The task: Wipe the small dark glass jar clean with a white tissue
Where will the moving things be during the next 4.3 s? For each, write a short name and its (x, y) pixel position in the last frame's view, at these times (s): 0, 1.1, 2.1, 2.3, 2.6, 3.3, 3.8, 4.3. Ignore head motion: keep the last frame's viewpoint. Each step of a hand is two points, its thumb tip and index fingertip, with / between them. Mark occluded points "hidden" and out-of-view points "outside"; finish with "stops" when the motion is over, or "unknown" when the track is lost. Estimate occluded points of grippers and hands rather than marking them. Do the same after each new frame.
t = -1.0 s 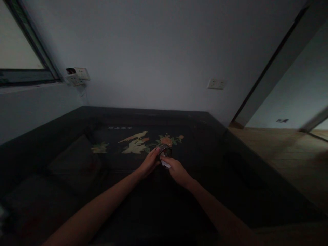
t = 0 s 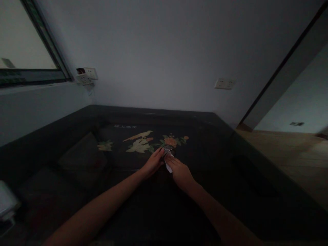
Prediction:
white tissue: (169, 165) (169, 165) (167, 162) (167, 159) (169, 161) (172, 157) (173, 157) (170, 160)
left hand: (164, 150)/(167, 150) (165, 149)/(168, 149) (162, 147)/(167, 148) (162, 147)/(166, 148) (165, 153)/(167, 147) (169, 159)/(169, 150) (167, 149)/(169, 150) (165, 151)/(169, 150)
right hand: (172, 168)/(163, 159) (172, 166)/(164, 158) (169, 167)/(161, 158) (171, 166)/(162, 156) (172, 166)/(163, 155) (176, 160)/(165, 151) (175, 160)/(165, 155) (172, 165)/(163, 156)

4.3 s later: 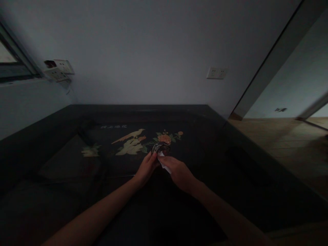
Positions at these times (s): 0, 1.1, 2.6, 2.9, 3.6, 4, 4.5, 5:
white tissue: (163, 162) (163, 169) (163, 163) (164, 166) (163, 162) (165, 163) (164, 166) (164, 162)

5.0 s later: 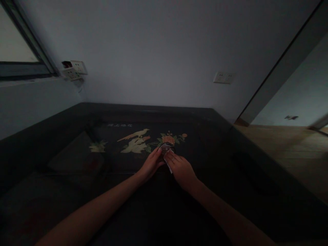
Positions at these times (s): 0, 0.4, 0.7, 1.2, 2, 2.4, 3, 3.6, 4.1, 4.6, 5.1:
small dark glass jar: (167, 150) (168, 150) (168, 151) (167, 151) (166, 150) (167, 150) (166, 149) (168, 152) (167, 150) (168, 151) (161, 141)
white tissue: (168, 161) (167, 163) (168, 164) (168, 166) (168, 165) (168, 167) (169, 164) (168, 167) (168, 166) (168, 160) (161, 146)
left hand: (162, 149)/(166, 148) (162, 149)/(166, 149) (162, 150)/(165, 148) (163, 151)/(165, 148) (161, 149)/(164, 148) (162, 149)/(164, 148) (162, 148)/(165, 148) (162, 149)/(165, 148) (162, 148)/(164, 147) (162, 147)/(166, 148) (155, 137)/(162, 137)
right hand: (171, 164)/(164, 157) (169, 166)/(160, 155) (171, 167)/(161, 159) (172, 168)/(161, 159) (172, 167)/(162, 158) (172, 169)/(161, 158) (173, 165)/(162, 157) (170, 169)/(161, 157) (172, 166)/(163, 158) (173, 166)/(162, 157) (165, 148)/(160, 149)

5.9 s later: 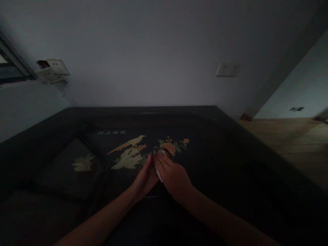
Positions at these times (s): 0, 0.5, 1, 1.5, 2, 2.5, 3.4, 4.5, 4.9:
white tissue: (159, 172) (161, 166) (160, 174) (159, 171) (161, 164) (162, 171) (161, 165) (162, 161) (160, 172)
right hand: (160, 169)/(153, 158) (164, 171)/(158, 162) (161, 174)/(154, 168) (162, 171)/(152, 163) (164, 169)/(159, 158) (161, 169)/(152, 170) (165, 170)/(159, 160) (165, 171)/(160, 160) (163, 172)/(157, 169)

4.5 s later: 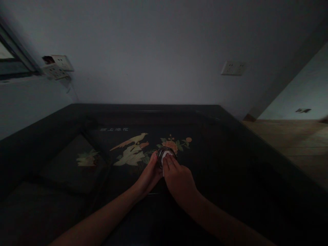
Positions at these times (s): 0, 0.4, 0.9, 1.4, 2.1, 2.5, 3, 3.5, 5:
white tissue: (165, 159) (163, 169) (164, 171) (162, 166) (165, 161) (162, 166) (163, 164) (165, 155) (163, 162)
right hand: (168, 169)/(163, 158) (166, 170)/(160, 167) (165, 169)/(159, 168) (167, 169)/(160, 157) (166, 173)/(162, 167) (166, 170)/(160, 158) (166, 171)/(160, 169) (167, 169)/(162, 157) (166, 169)/(160, 162)

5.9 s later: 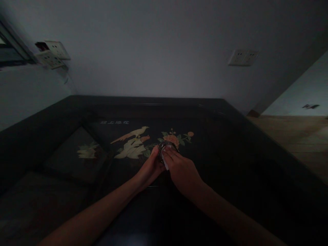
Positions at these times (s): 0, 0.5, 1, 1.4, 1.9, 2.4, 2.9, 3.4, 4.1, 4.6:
small dark glass jar: (168, 151) (168, 151) (167, 151) (166, 151) (167, 149) (164, 148) (159, 148) (159, 150) stops
white tissue: (165, 159) (167, 157) (164, 158) (163, 160) (166, 151) (172, 157) (172, 153) (179, 141) (177, 151) (176, 149)
left hand: (159, 148)/(166, 146) (159, 148)/(166, 146) (158, 147)/(166, 145) (158, 147)/(167, 147) (164, 153)/(164, 144) (161, 152)/(161, 142) (157, 148)/(158, 142) (145, 146)/(163, 147) (146, 146)/(165, 149) (145, 146)/(162, 146)
right hand: (168, 162)/(161, 152) (169, 163)/(164, 162) (166, 162)/(159, 151) (166, 162)/(158, 154) (170, 162)/(165, 154) (169, 157)/(162, 154) (171, 152)/(166, 148) (182, 136)/(181, 134) (176, 142)/(175, 141) (183, 137)/(183, 139)

